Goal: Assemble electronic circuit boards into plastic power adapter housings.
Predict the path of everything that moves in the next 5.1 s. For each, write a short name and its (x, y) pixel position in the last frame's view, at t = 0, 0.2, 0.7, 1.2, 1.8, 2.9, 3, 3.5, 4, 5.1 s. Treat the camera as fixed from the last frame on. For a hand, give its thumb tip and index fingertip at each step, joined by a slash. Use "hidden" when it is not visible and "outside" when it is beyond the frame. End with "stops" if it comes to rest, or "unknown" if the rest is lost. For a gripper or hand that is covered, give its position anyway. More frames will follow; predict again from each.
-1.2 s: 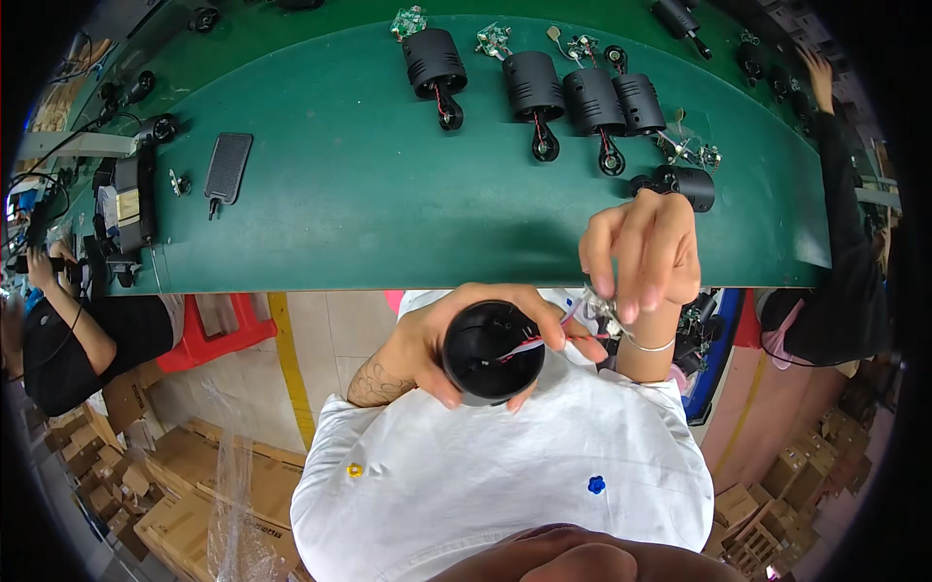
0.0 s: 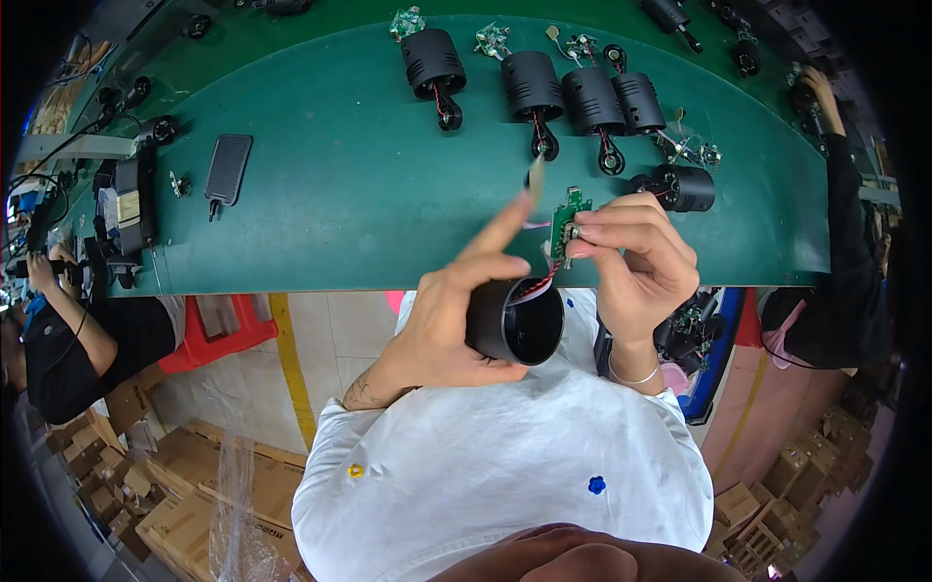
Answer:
black cylindrical plastic housing: (515, 320) (512, 302) (503, 267) (514, 280) (521, 278) (506, 281) (507, 281) (501, 278) (489, 267) (492, 254)
green circuit board with wires: (566, 228) (589, 229) (561, 277) (578, 292) (535, 275) (524, 276) (522, 277) (511, 270) (498, 262) (486, 248)
left hand: (538, 348)/(543, 278) (546, 331)/(513, 242) (543, 305)/(525, 230) (547, 306)/(545, 240) (560, 287)/(549, 200) (554, 272)/(448, 155) (554, 269)/(449, 157) (536, 252)/(460, 157) (530, 251)/(446, 139) (519, 247)/(414, 143)
right hand: (571, 241)/(585, 231) (581, 242)/(599, 240) (555, 297)/(579, 293) (578, 305)/(598, 293) (549, 295)/(546, 297) (545, 296)/(538, 298) (542, 296)/(532, 300) (511, 288)/(508, 290) (501, 277)/(505, 272) (484, 277)/(470, 209)

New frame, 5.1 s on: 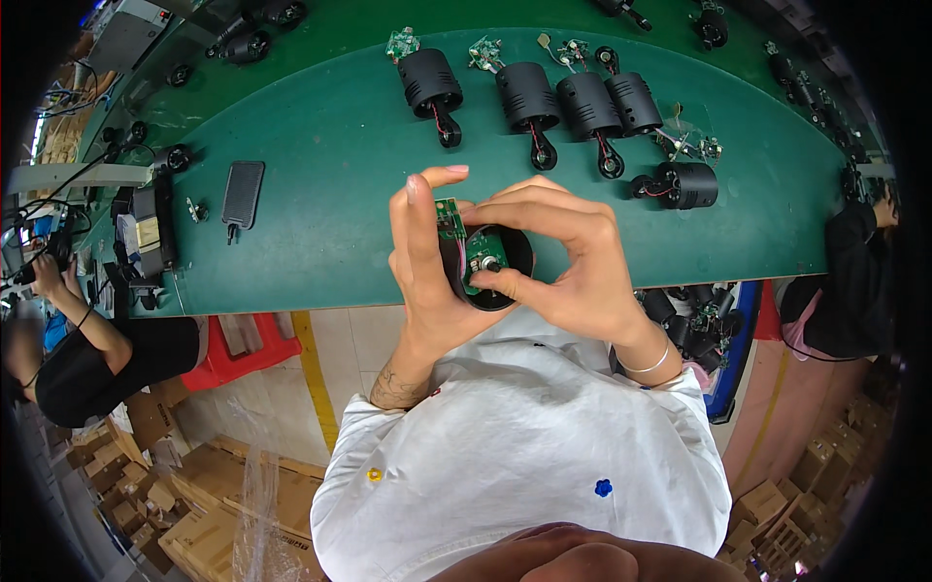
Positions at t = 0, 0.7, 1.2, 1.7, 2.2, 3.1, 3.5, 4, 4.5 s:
black cylindrical plastic housing: (492, 268) (504, 277) (500, 255) (502, 274) (495, 273) (484, 270) (482, 270) (478, 267) (470, 271)
green circuit board with wires: (486, 262) (506, 277) (512, 262) (503, 264) (497, 264) (485, 264) (480, 265) (473, 264) (464, 268)
left hand: (522, 258)/(405, 170) (531, 268)/(425, 159) (527, 256)/(456, 162) (543, 264)/(504, 221) (531, 264)/(487, 222) (498, 247)/(471, 227) (508, 259)/(475, 218) (476, 274)/(482, 214) (466, 283)/(473, 220)
right hand: (487, 290)/(468, 226) (506, 265)/(489, 195) (531, 259)/(536, 238) (508, 278)/(516, 267) (492, 283)/(499, 271) (475, 282)/(493, 234) (475, 277)/(497, 198) (474, 262)/(484, 198) (465, 264)/(484, 201)

